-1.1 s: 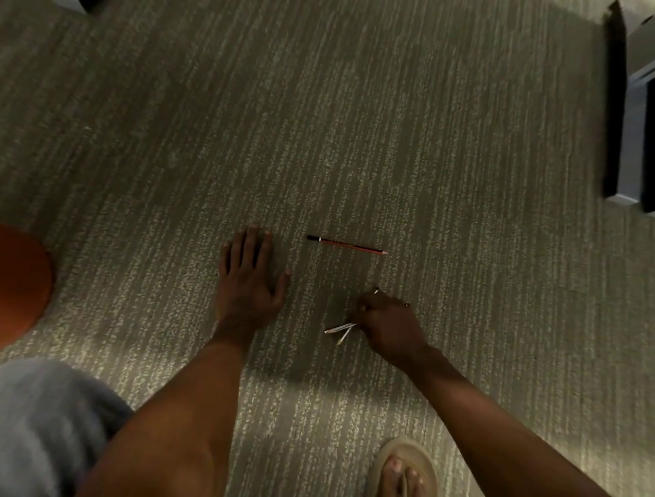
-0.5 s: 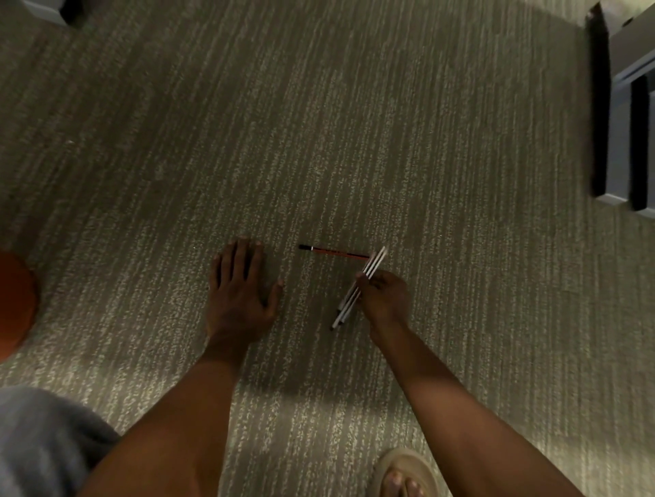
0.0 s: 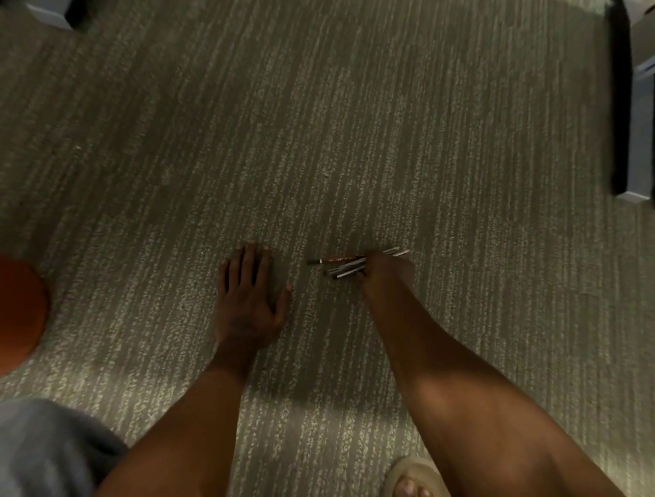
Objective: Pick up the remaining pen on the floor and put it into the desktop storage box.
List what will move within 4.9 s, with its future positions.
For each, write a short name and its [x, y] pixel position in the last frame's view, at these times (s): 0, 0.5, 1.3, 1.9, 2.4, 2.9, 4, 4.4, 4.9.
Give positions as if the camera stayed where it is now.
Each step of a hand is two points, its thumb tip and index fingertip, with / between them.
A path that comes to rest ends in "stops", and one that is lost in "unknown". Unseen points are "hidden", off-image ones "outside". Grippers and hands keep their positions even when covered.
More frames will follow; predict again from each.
red pencil with black end: [346, 259] [336, 266] [320, 242] hidden hidden hidden hidden hidden hidden
bunch of black-and-white striped pencils: [366, 262] [352, 259] [339, 244] hidden hidden hidden hidden hidden hidden
left hand: [285, 284]/[262, 249] [285, 284]/[264, 249] [188, 243]/[273, 225] unknown
right hand: [366, 254]/[370, 255] [346, 248]/[347, 237] [315, 238]/[317, 230] unknown

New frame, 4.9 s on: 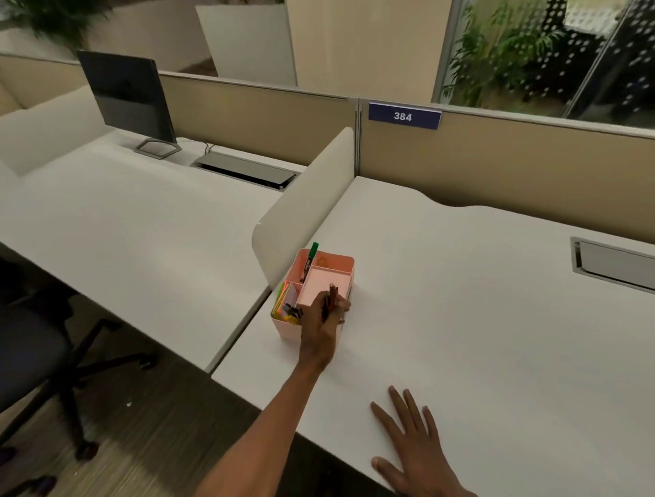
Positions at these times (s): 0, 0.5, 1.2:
bunch of black-and-white striped pencils: [333, 302] [339, 318] [342, 328]
left hand: [340, 303]/[347, 305] [359, 320]/[356, 309] [359, 343]/[335, 307]

